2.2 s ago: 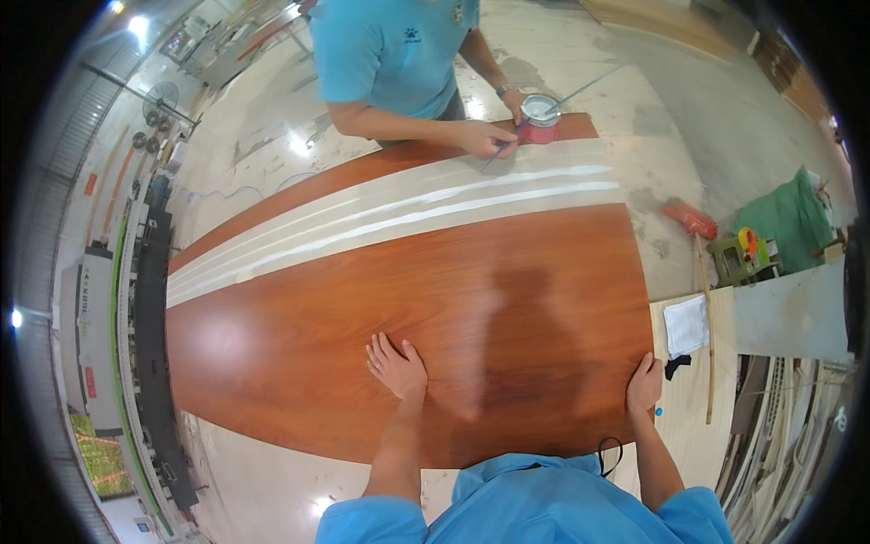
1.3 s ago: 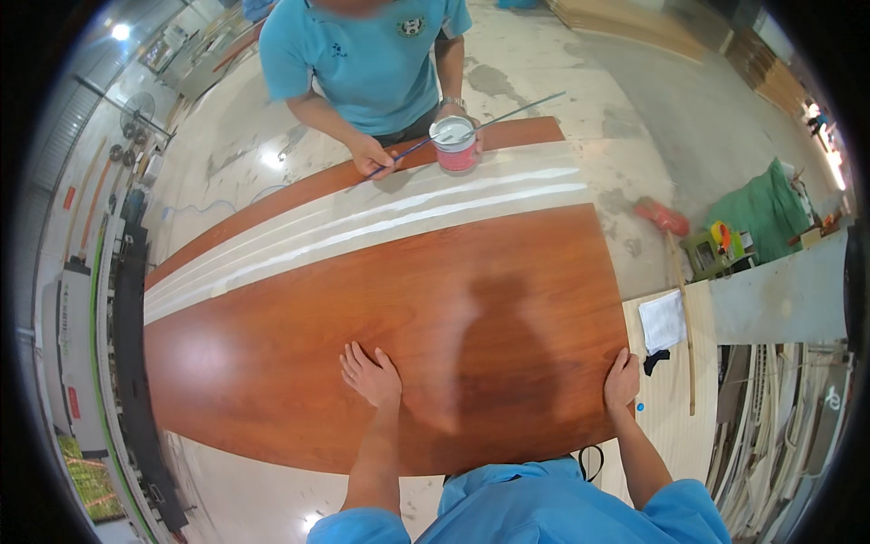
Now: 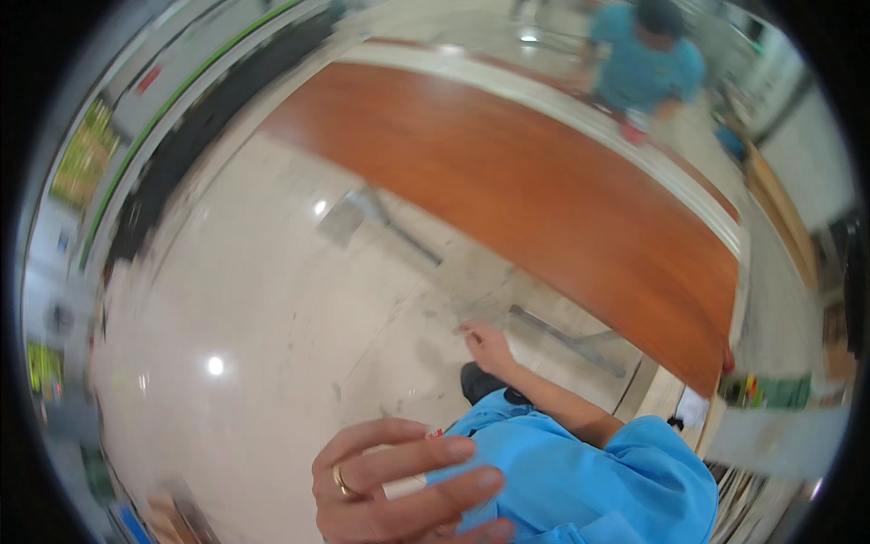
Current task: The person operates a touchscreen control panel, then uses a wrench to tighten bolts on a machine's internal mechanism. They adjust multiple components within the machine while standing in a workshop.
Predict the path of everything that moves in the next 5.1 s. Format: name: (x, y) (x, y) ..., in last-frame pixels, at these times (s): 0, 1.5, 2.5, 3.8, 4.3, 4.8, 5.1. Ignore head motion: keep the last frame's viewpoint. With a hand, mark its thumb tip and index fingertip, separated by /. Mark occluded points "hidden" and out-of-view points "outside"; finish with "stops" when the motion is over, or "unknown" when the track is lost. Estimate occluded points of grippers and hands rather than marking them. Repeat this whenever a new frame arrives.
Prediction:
left hand: (486, 529)/(498, 521) (66, 405)/(68, 397) (112, 377)/(121, 383) (87, 337)/(92, 341) (83, 317)/(88, 321) (87, 298)/(88, 299) (90, 292)/(91, 294)
right hand: (470, 336)/(464, 328) (239, 350)/(246, 349) (167, 354)/(168, 352) (118, 320)/(118, 322) (88, 303)/(90, 303) (74, 267)/(75, 264) (68, 252)/(68, 249)

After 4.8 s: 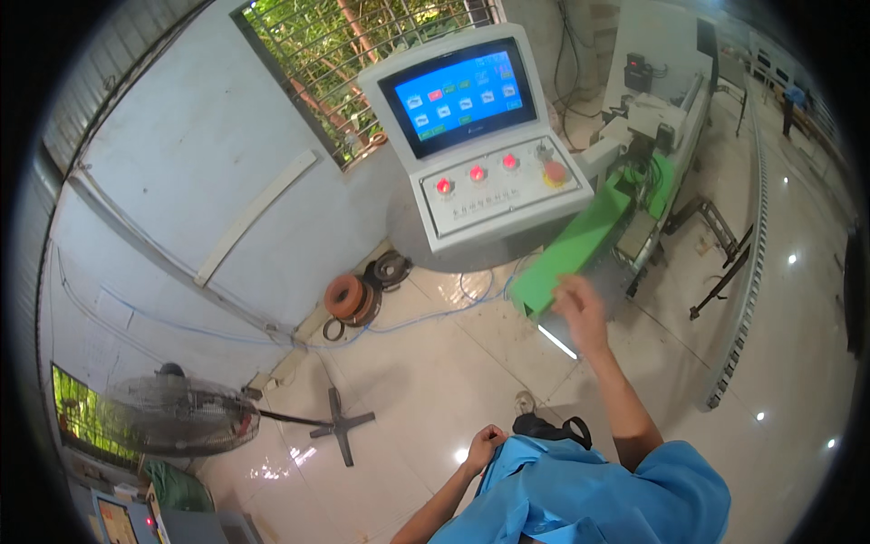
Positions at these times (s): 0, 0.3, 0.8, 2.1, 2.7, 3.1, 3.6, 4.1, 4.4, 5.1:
left hand: (505, 433)/(505, 437) (462, 398)/(464, 405) (444, 396)/(444, 403) (447, 385)/(445, 393) (442, 385)/(439, 393) (443, 387)/(440, 394) (442, 388)/(440, 395) (444, 389)/(444, 393) stops
right hand: (559, 296)/(557, 283) (579, 187)/(579, 171) (535, 143)/(532, 121) (484, 130)/(483, 106) (484, 131)/(484, 107) (483, 130)/(482, 105) (480, 128)/(480, 105) (487, 122)/(484, 100) stops

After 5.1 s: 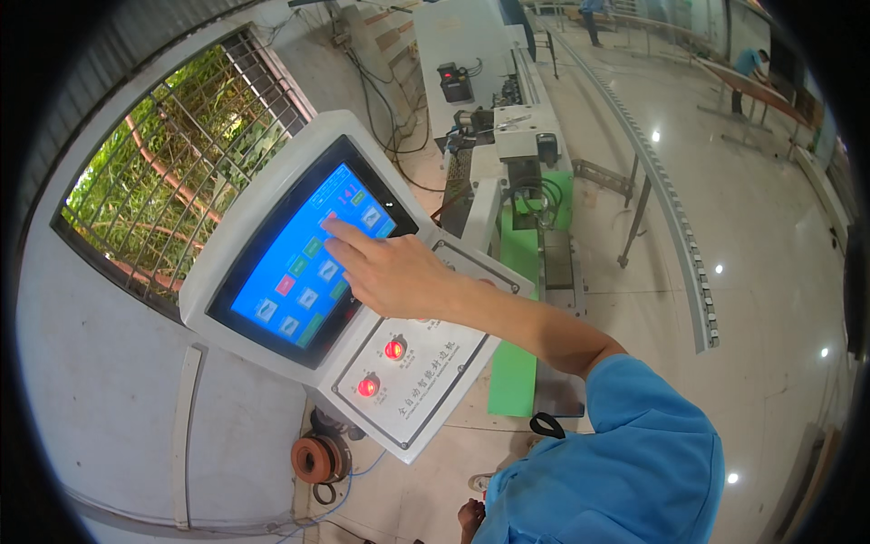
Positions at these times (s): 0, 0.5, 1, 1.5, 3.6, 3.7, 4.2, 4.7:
left hand: (478, 497)/(478, 505) (473, 497)/(478, 505) (475, 496)/(479, 501) (486, 501)/(482, 509) (491, 510)/(488, 514) stops
right hand: (358, 277)/(339, 248) (371, 276)/(356, 248) (364, 282)/(350, 250) (363, 282)/(352, 255) (362, 281)/(350, 248) (362, 281)/(350, 248) (362, 280)/(349, 248) (365, 303)/(341, 274)

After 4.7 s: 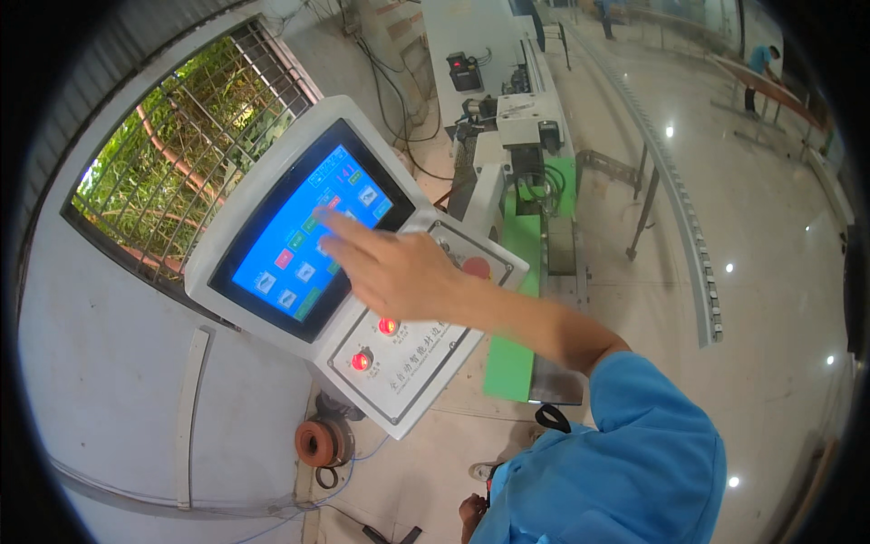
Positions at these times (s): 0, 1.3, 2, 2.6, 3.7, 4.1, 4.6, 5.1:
right hand: (359, 276)/(336, 248) (363, 255)/(349, 232) (360, 260)/(352, 236) (355, 274)/(341, 249) (361, 259)/(349, 236) (359, 261)/(347, 237) (359, 259)/(348, 237) (355, 271)/(337, 250)

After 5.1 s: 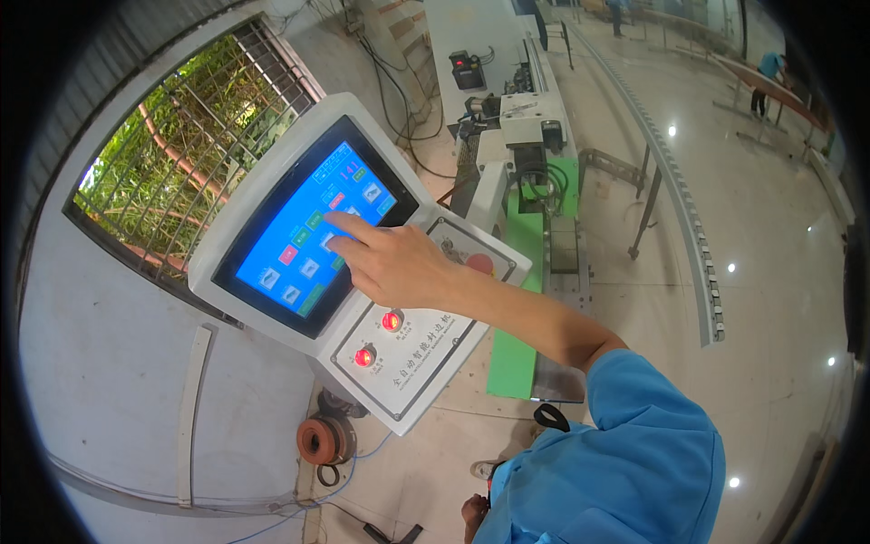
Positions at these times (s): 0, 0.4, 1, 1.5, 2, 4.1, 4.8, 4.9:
right hand: (358, 267)/(341, 247) (368, 256)/(352, 234) (364, 256)/(351, 234) (361, 256)/(350, 234) (364, 254)/(352, 230) (364, 258)/(352, 235) (361, 263)/(345, 241) (361, 266)/(345, 245)

